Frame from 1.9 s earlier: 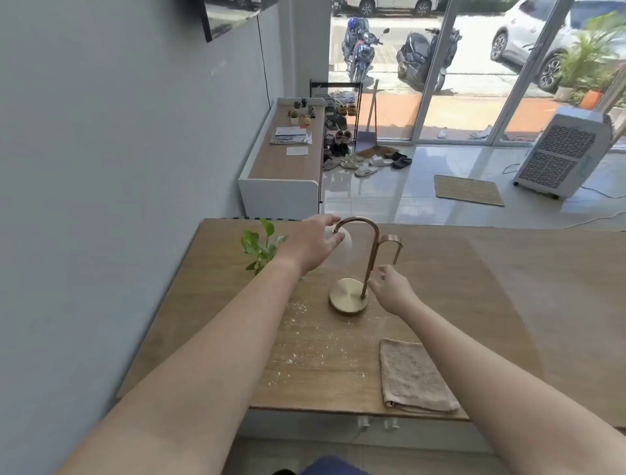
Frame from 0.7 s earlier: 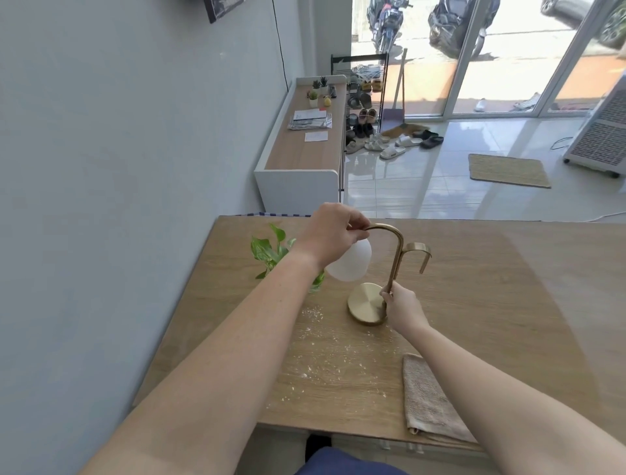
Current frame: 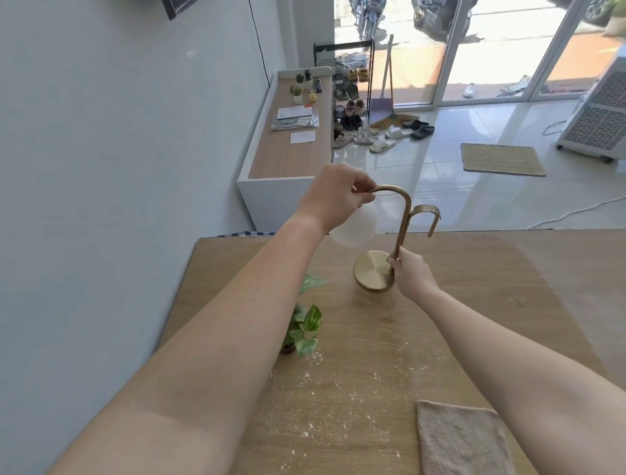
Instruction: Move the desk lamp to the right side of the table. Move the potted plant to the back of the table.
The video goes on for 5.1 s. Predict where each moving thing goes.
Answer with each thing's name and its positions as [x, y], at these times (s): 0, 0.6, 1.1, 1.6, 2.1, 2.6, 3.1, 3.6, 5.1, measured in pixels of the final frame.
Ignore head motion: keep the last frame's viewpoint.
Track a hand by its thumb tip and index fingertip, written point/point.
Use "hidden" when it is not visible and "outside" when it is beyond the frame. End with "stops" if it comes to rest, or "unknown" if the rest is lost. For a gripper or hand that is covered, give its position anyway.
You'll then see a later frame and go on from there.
brass desk lamp with white shade: [404, 228] [397, 213] stops
green plant in black pot: [299, 326] [299, 326] [299, 326] [299, 326] [299, 326] [299, 326] [299, 326] [280, 310] [282, 214]
left hand: [369, 198]/[372, 190] [364, 183]/[367, 175] [365, 185]/[367, 178] [323, 225]/[316, 218] [181, 322]/[201, 313] [219, 340]/[244, 345] [234, 331]/[257, 334] [232, 321]/[259, 321] [252, 224]/[274, 235]
right hand: [395, 257]/[390, 266] [388, 243]/[384, 249] [387, 250]/[390, 249] [387, 276]/[386, 279] [347, 334]/[332, 342] [316, 339]/[304, 345] [312, 337]/[294, 341] [311, 328]/[294, 333] [300, 232]/[291, 238]

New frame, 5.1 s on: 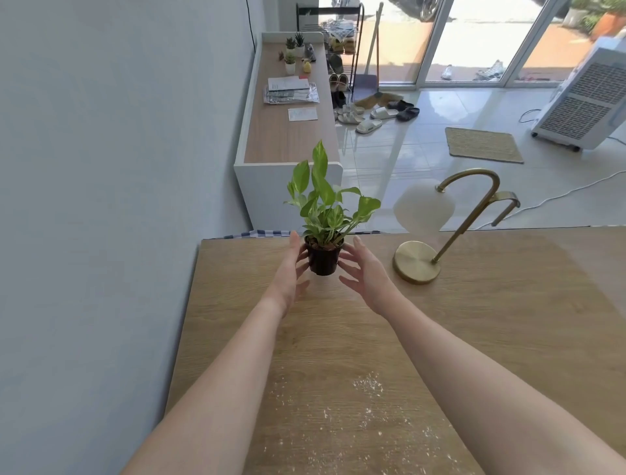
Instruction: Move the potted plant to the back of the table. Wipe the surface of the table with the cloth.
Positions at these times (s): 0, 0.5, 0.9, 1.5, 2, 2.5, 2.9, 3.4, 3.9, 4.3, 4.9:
green plant in black pot: [325, 215] [325, 230] [323, 238] stops
folded beige cloth: outside outside outside outside outside outside outside outside [584, 456] [562, 448] [576, 415]
left hand: [296, 232]/[315, 242] [292, 244]/[306, 247] [292, 249]/[302, 255] [250, 385]/[249, 365] outside outside/[186, 472] outside/[313, 459] outside/[330, 452] outside/[331, 450] stops
right hand: [353, 239]/[337, 246] [350, 252]/[337, 252] [351, 262]/[338, 263] [410, 342]/[386, 336] outside/[531, 441] outside/[521, 444] outside/[520, 445] outside/[532, 442] [557, 444]/[545, 404] [528, 438]/[514, 400] [538, 392]/[533, 361]

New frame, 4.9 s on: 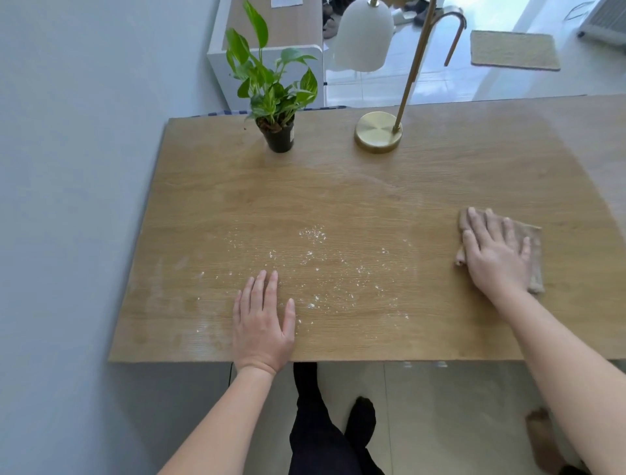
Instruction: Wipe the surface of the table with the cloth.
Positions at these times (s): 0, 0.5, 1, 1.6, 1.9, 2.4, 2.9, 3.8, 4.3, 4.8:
folded beige cloth: [501, 251] [491, 244] [456, 271] [453, 310] [421, 269] [451, 286] [532, 300] [484, 292] [425, 289] [371, 235]
right hand: [467, 231]/[471, 208] [457, 232]/[461, 208] [429, 274]/[421, 244] [422, 311]/[415, 277] [386, 249]/[399, 223] [415, 263]/[426, 237] [497, 273]/[503, 248] [461, 289]/[457, 257] [405, 289]/[393, 262] [351, 235]/[343, 214]

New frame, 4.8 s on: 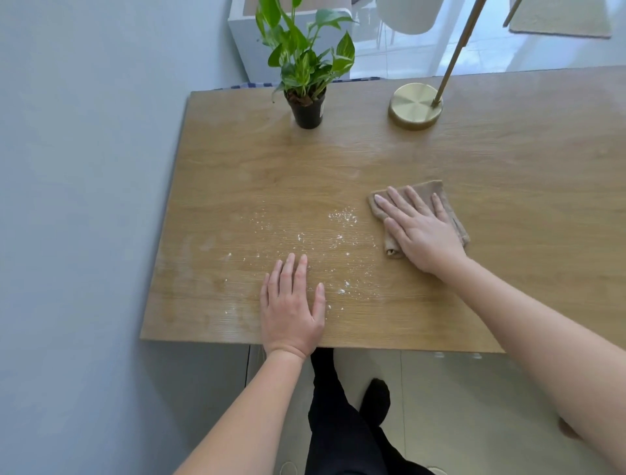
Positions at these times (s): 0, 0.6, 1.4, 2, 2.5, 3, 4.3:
folded beige cloth: [416, 218] [436, 199] [381, 180] [403, 236] [401, 253] [367, 225] [391, 325]
right hand: [388, 217]/[378, 195] [411, 196]/[398, 178] [353, 175]/[346, 156] [377, 237]/[359, 222] [373, 257]/[354, 238] [338, 227]/[324, 211] [363, 339]/[344, 313]

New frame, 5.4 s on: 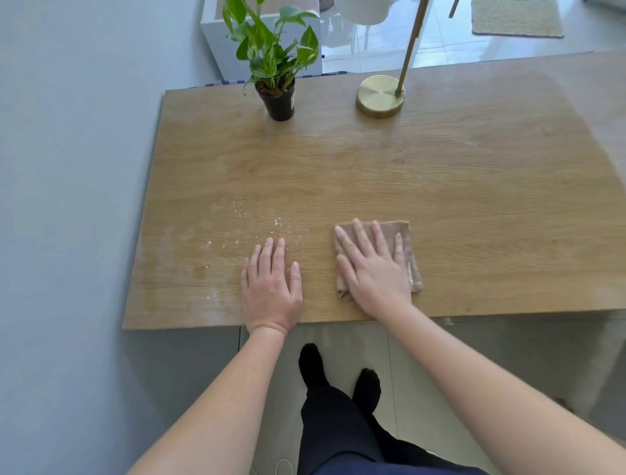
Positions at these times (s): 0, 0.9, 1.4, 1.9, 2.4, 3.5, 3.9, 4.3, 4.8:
folded beige cloth: [377, 258] [389, 219] [354, 222] [342, 232] [325, 272] [295, 307] [289, 264] [314, 224] [310, 198]
left hand: [291, 264]/[277, 243] [271, 259]/[259, 234] [159, 271]/[149, 252] [163, 266]/[150, 247] stops
right hand: [340, 255]/[341, 225] [357, 212]/[355, 189] [327, 216]/[323, 195] [320, 230]/[309, 213] [303, 276]/[290, 253] [270, 326]/[253, 304] [258, 264]/[252, 241] [283, 214]/[282, 194] [282, 188]/[279, 174]

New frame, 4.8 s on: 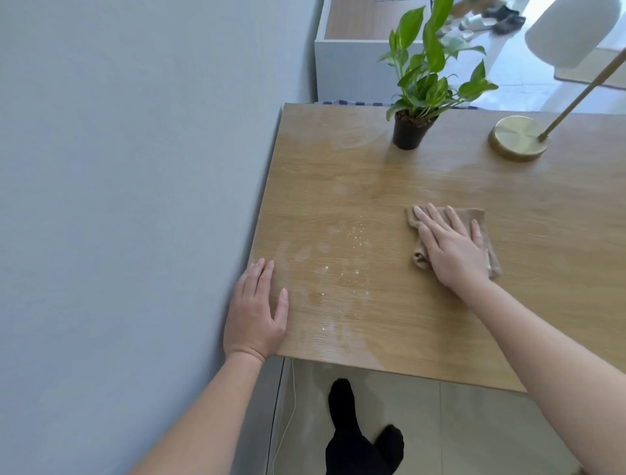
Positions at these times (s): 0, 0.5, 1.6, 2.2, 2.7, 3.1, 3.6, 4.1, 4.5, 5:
folded beige cloth: [454, 241] [379, 273] [414, 286] [442, 335] [365, 304] [416, 239] [355, 312] [352, 273] [355, 350] [373, 243]
right hand: [423, 226]/[414, 209] [352, 277]/[334, 258] [385, 282]/[369, 261] [416, 340]/[394, 315] [329, 307]/[318, 278] [382, 231]/[379, 209] [326, 323]/[308, 301] [317, 270]/[309, 246] [322, 378]/[305, 349] [344, 240]/[333, 222]

